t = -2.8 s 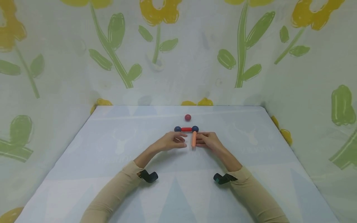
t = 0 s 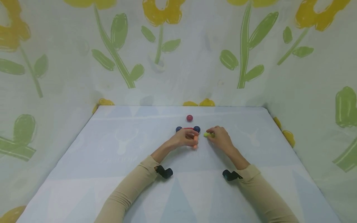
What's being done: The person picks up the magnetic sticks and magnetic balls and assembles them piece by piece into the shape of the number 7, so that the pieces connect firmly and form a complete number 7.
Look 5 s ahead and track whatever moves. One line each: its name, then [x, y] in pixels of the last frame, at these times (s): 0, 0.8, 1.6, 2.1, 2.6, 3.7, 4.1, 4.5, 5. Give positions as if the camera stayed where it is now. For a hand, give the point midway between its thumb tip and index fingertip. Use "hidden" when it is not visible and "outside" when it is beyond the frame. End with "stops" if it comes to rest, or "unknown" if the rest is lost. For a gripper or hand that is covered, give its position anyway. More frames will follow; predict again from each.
yellow-green magnetic stick: [208, 134] [208, 135] [205, 141] [203, 149] [201, 153] [198, 155] stops
right hand: [207, 135] [206, 136] [202, 141] [201, 148] [199, 152] [195, 154] stops

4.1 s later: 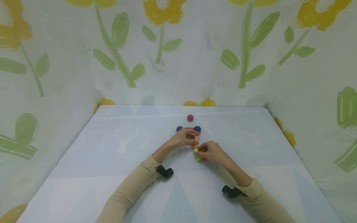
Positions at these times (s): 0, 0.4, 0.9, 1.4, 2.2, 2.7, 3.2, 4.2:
right hand: [195, 154] [194, 153] [194, 153] [195, 151] [195, 143] stops

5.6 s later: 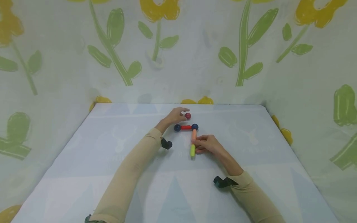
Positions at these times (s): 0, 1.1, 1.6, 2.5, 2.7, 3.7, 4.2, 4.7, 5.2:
red magnetic ball: [187, 116] [187, 116] [184, 116] [183, 132] [183, 136] [186, 159] [189, 161] stops
left hand: [187, 115] [187, 117] [184, 117] [183, 133] [184, 138] [186, 160] [189, 163] stops

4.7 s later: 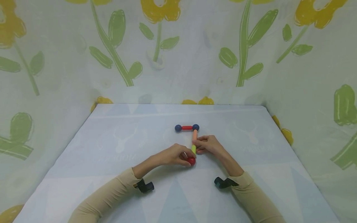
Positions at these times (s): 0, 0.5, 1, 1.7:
left hand: [192, 163] [192, 162] [192, 163] [185, 156]

